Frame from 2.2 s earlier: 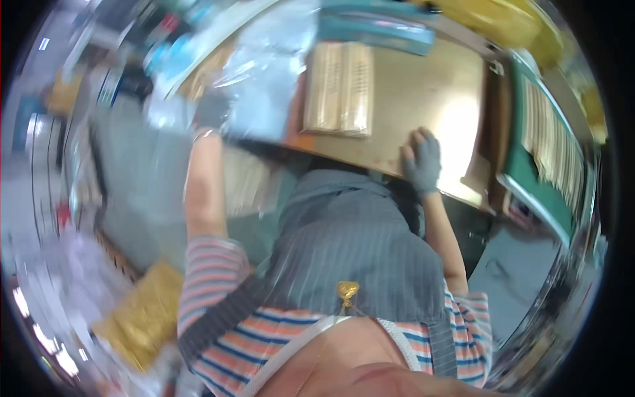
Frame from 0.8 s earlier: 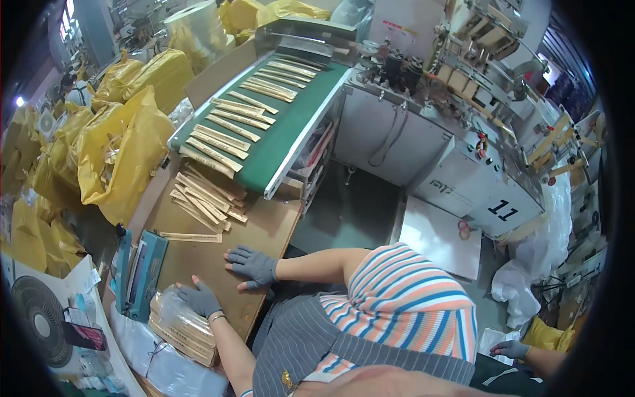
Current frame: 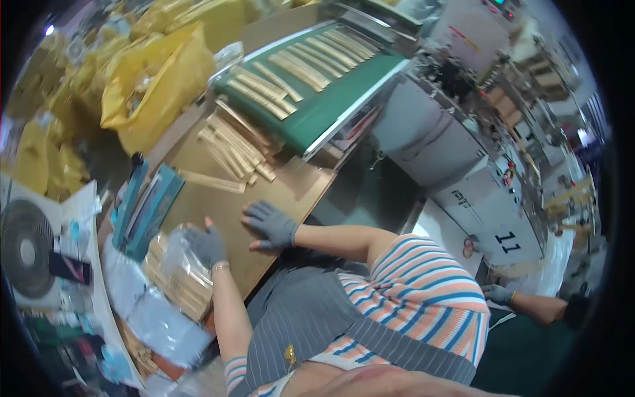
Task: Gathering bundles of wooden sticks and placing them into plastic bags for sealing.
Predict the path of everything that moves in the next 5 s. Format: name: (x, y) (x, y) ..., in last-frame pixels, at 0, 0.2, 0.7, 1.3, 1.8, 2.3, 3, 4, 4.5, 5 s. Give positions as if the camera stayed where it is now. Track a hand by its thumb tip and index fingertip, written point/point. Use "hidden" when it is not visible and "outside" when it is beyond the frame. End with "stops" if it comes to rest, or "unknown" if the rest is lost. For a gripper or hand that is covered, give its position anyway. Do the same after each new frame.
bundle of paper-wrapped chopsticks: (233, 149) (233, 149) (236, 149) (228, 180) (227, 163) (222, 203) (216, 221) (255, 270) (230, 245) (192, 200)
clear plastic bag: (183, 252) (184, 252) (182, 251) (177, 226) (179, 225) (178, 225) (163, 231) (189, 237) (227, 242) (191, 192)
left hand: (206, 221)/(185, 225) (208, 218)/(187, 223) (209, 219)/(192, 221) (216, 201)/(192, 198) (216, 196)/(195, 193) (193, 178)/(196, 183) (239, 242)/(195, 207) (216, 270)/(213, 263) (194, 215)/(186, 219) (153, 188)/(157, 187)
right hand: (253, 248)/(244, 219) (254, 246)/(246, 217) (228, 144)/(240, 119) (321, 57)/(339, 49) (260, 116)/(252, 103) (199, 183)/(207, 183) (232, 251)/(191, 194) (205, 203)/(181, 239) (222, 198)/(221, 194) (210, 111)/(213, 112)

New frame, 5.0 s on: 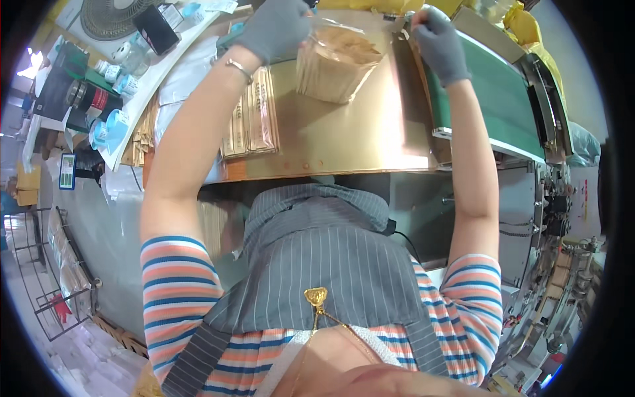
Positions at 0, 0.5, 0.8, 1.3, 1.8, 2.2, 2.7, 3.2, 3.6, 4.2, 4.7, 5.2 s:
sealed pack of wrapped chopsticks: (253, 114) (253, 114) (253, 114) (253, 114) (253, 114) (251, 113) (136, 181) (182, 248) hidden hidden hidden hidden
bundle of paper-wrapped chopsticks: (335, 65) (302, 70) (302, 109) (297, 95) (293, 96) (258, 106) (155, 146) (192, 238) (193, 228) (173, 230) (173, 230) hidden
clear plastic bag: (339, 60) (301, 66) (302, 102) (296, 93) (293, 94) (258, 106) (155, 146) (192, 238) (193, 228) (173, 230) (173, 230) hidden
bundle of paper-wrapped chopsticks: hidden hidden hidden hidden hidden hidden hidden hidden hidden (358, 72) (358, 72) (371, 71)
clear plastic bag: hidden hidden hidden hidden hidden hidden hidden hidden hidden hidden (251, 108) (250, 83)
large translucent plastic sack: (167, 227) (167, 227) (167, 227) (167, 227) (167, 227) (167, 227) (167, 227) (167, 227) (172, 241) (171, 232) stops
left hand: (314, 26)/(314, 30) (296, 6)/outside (294, 88)/(289, 80) (285, 64)/(281, 69) (280, 69)/(274, 71) (228, 103)/(227, 110) (114, 221)/(113, 208) (145, 301)/(156, 302) (158, 282)/(172, 285) (198, 167)/(192, 162) (266, 121)/(276, 122) (269, 86)/(273, 73)
right hand: (413, 25)/(412, 29) (327, 34)/(333, 37) (299, 17)/(310, 16) (308, 17)/(315, 18) (302, 18)/(309, 19) (258, 106)/(266, 96) (146, 160)/(140, 151) (181, 248)/(171, 255) (184, 235)/(172, 237) (248, 178)/(246, 169) (275, 123)/(277, 125) (359, 66)/(385, 51)

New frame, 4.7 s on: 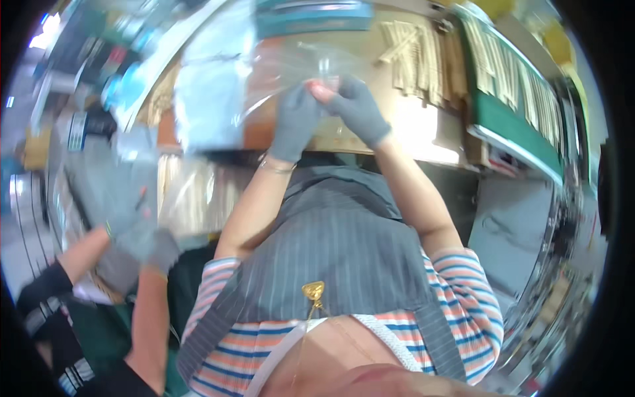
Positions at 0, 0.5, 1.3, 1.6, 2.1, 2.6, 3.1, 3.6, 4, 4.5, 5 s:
bundle of paper-wrapped chopsticks: (417, 60) (422, 61) (402, 62) (402, 62) (402, 62) (402, 62) (405, 67) (401, 66) (385, 44) (380, 80) (369, 143)
clear plastic bag: (298, 71) (301, 46) (331, 40) (333, 37) (333, 39) (327, 42) (326, 46) (344, 57) (328, 26) (326, 36) (342, 49)
left hand: (313, 88)/(322, 91) (322, 53)/(326, 40) (371, 60)/(361, 44) (370, 57)/(361, 41) (366, 51)/(355, 36) (371, 62)/(356, 46) (376, 66)/(362, 49) (395, 38)/(386, 47) (393, 56)/(376, 32) (373, 111)/(371, 57) (358, 89)/(374, 79)
right hand: (322, 92)/(321, 95) (410, 53)/(436, 45) (406, 134)/(421, 125) (405, 132)/(419, 126) (400, 131)/(416, 122) (439, 128)/(457, 113) (501, 74)/(513, 75) (401, 38)/(420, 50) (394, 48)/(389, 39) (369, 109)/(394, 38) (375, 79)/(360, 75)

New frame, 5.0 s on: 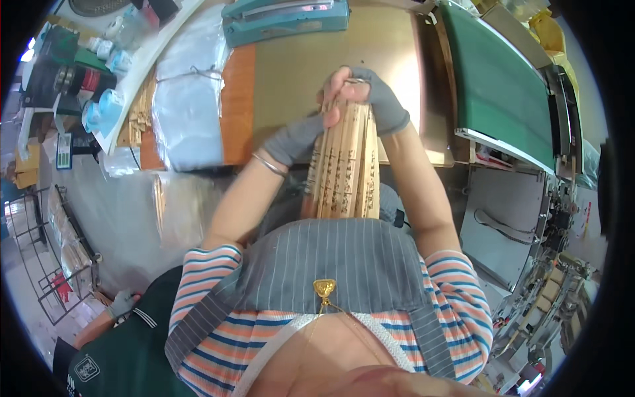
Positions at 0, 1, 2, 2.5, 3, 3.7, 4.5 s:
bundle of paper-wrapped chopsticks: (345, 159) (354, 100) (359, 52) (315, 69) (294, 56) (265, 89) (265, 89)
clear plastic bag: (312, 56) (351, 96) (355, 52) (315, 61) (294, 53) (265, 89) (265, 89)
left hand: (329, 107)/(348, 87) (332, 57)/(325, 65) (341, 7)/(345, 10) (315, 50)/(312, 42) (288, 42)/(283, 38) (236, 84)/(225, 79) (315, 85)/(324, 84)
right hand: (348, 92)/(331, 88) (370, 59)/(363, 58) (379, 30)/(388, 11) outside outside (347, 123)/(361, 92) (333, 94)/(336, 89)

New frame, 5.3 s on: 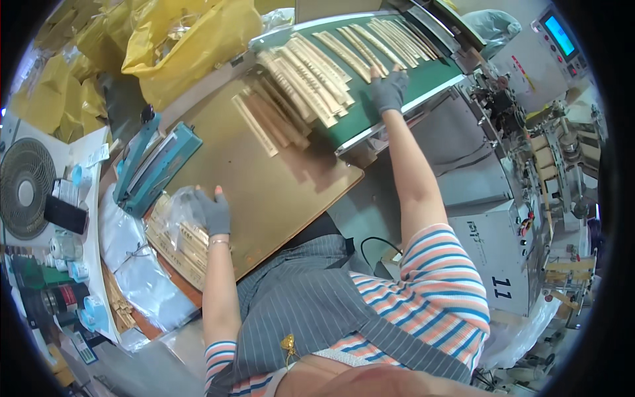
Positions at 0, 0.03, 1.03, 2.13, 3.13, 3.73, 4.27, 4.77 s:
bundle of paper-wrapped chopsticks: (288, 97) (288, 97) (288, 97) (288, 97) (232, 126) (79, 206) (138, 261) (168, 349)
clear plastic bag: (184, 213) (183, 213) (177, 214) (174, 218) (209, 167) (160, 186) (175, 198) (175, 220)
left hand: (221, 187)/(206, 187) (218, 189)/(202, 188) (211, 197)/(194, 193) (207, 194)/(194, 192) (239, 126)/(219, 135) (219, 179)/(191, 151) (238, 225)/(220, 184) (182, 215)/(188, 194)
right hand: (371, 69)/(399, 65) (368, 70)/(396, 65) (367, 82)/(390, 74) (370, 68)/(389, 60) (249, 100)/(271, 91) (219, 169)/(210, 136) (212, 228)/(199, 166) (215, 214)/(193, 217)

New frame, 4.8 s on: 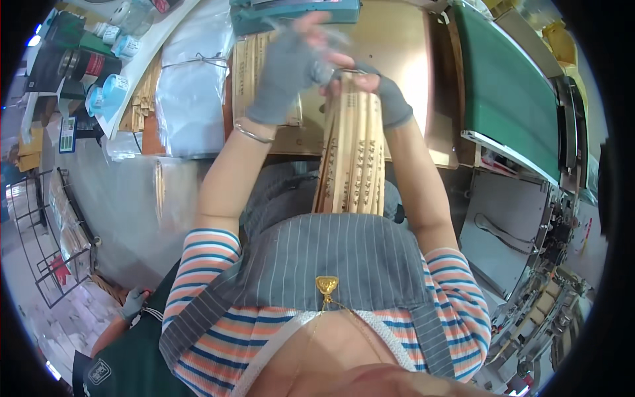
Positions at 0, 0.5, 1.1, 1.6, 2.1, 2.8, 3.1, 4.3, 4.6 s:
bundle of paper-wrapped chopsticks: (256, 74) (256, 74) (256, 74) (256, 74) (256, 74) (256, 74) (256, 74) (168, 199) hidden
clear plastic bag: (256, 74) (256, 74) (256, 74) (256, 74) (256, 74) (256, 74) (256, 74) (168, 199) hidden
bundle of paper-wrapped chopsticks: (352, 149) (338, 147) (391, 51) (367, 62) (310, 63) (300, 54) (276, 66) (162, 195) (141, 194)
clear plastic bag: (316, 48) (332, 130) (397, 50) (371, 57) (309, 54) (299, 48) (275, 63) (162, 195) (141, 194)
large translucent plastic sack: (174, 194) (174, 194) (174, 194) (174, 194) (174, 194) (174, 194) (174, 194) (156, 208) (142, 204)
left hand: (330, 49)/(351, 40) (351, 176)/(328, 174) (360, 5)/(353, 15) (398, 9)/outside (306, 38)/(306, 36) (292, 32)/(292, 38) (273, 46)/(267, 43) (183, 238)/(182, 238) (184, 170)/(178, 165)
right hand: (358, 78)/(321, 64) (363, 156)/(361, 146) (465, 36)/(461, 34) (413, 39)/(424, 21) outside outside (303, 48)/(324, 37) (175, 202)/(150, 200) (200, 138)/(186, 118)

